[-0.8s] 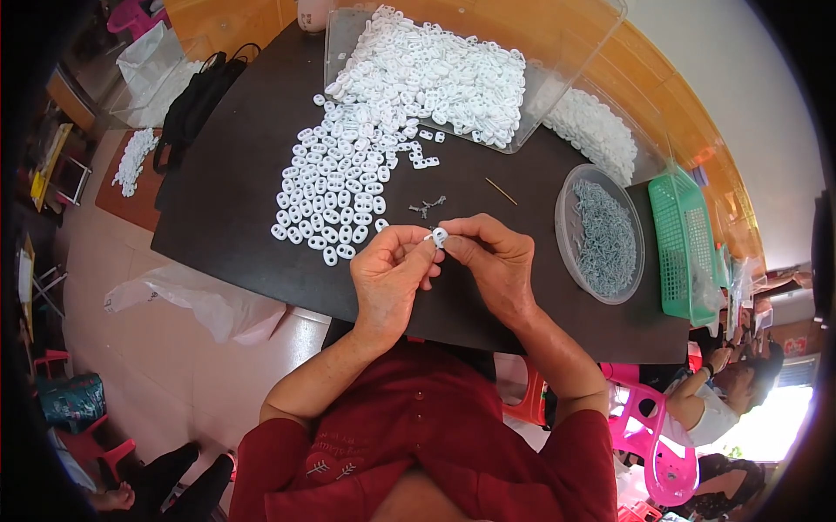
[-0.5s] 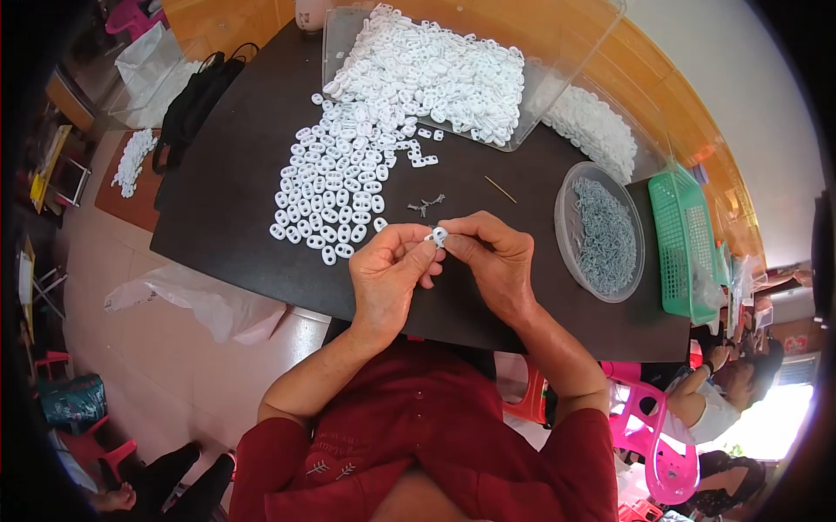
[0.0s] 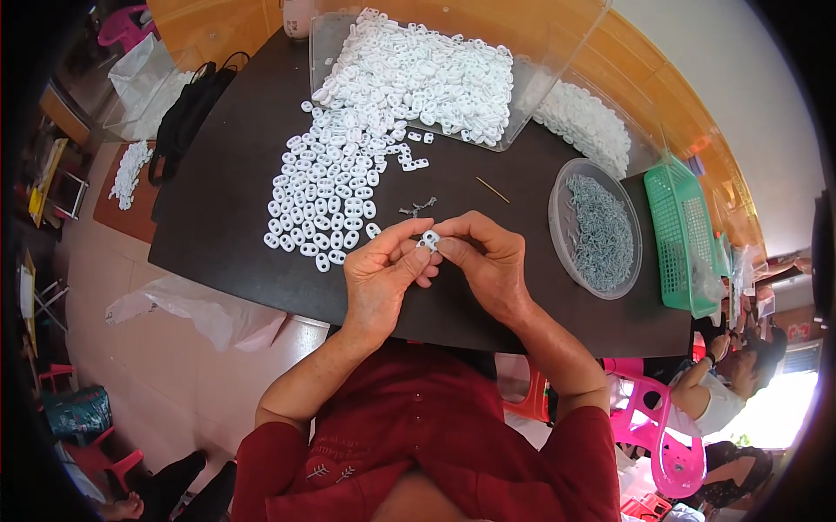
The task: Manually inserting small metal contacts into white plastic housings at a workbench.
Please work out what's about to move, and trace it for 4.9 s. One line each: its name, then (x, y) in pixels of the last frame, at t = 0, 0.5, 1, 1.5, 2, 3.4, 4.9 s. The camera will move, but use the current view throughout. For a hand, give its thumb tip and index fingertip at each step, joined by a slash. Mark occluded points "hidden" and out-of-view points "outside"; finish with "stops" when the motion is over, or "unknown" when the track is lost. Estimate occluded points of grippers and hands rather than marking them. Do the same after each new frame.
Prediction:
white oval two-hole plastic housing: (430, 240) (437, 242) (479, 257) (530, 267) (546, 269) (475, 288) (463, 261)
left hand: (425, 248)/(428, 221) (425, 243)/(435, 227) (470, 266)/(475, 236) (525, 276)/(529, 243) (545, 278)/(546, 248) (468, 297)/(466, 261) (450, 283)/(447, 239)
right hand: (442, 246)/(437, 233) (442, 255)/(443, 227) (477, 275)/(487, 245) (526, 282)/(543, 256) (539, 277)/(562, 256) (466, 294)/(489, 274) (470, 263)/(477, 252)

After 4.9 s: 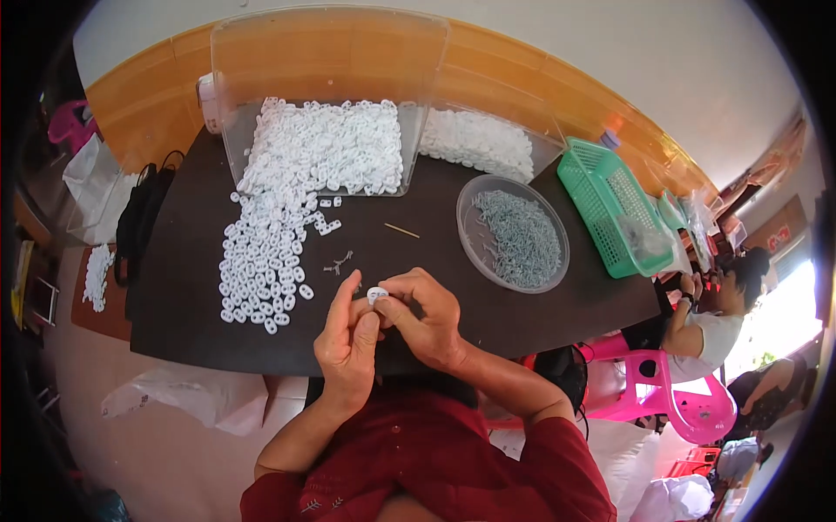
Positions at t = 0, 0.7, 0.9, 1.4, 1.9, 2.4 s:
thin wooden toothpick: (402, 231) (402, 231) (402, 231) (383, 230) (358, 242) (345, 233)
small white rectangular plastic insert: (334, 224) (334, 224) (337, 227) (344, 236) (352, 246) (335, 234)
left hand: (369, 315)/(359, 280) (314, 234)/(321, 226) (330, 226)/(335, 219) (349, 235)/(349, 231) (354, 240)/(350, 222) (338, 235)/(339, 225)
right hand: (386, 296)/(388, 284) (452, 168)/(449, 159) (410, 213)/(408, 207) (386, 233)/(386, 229) (362, 241)/(361, 244) (349, 236)/(347, 239)

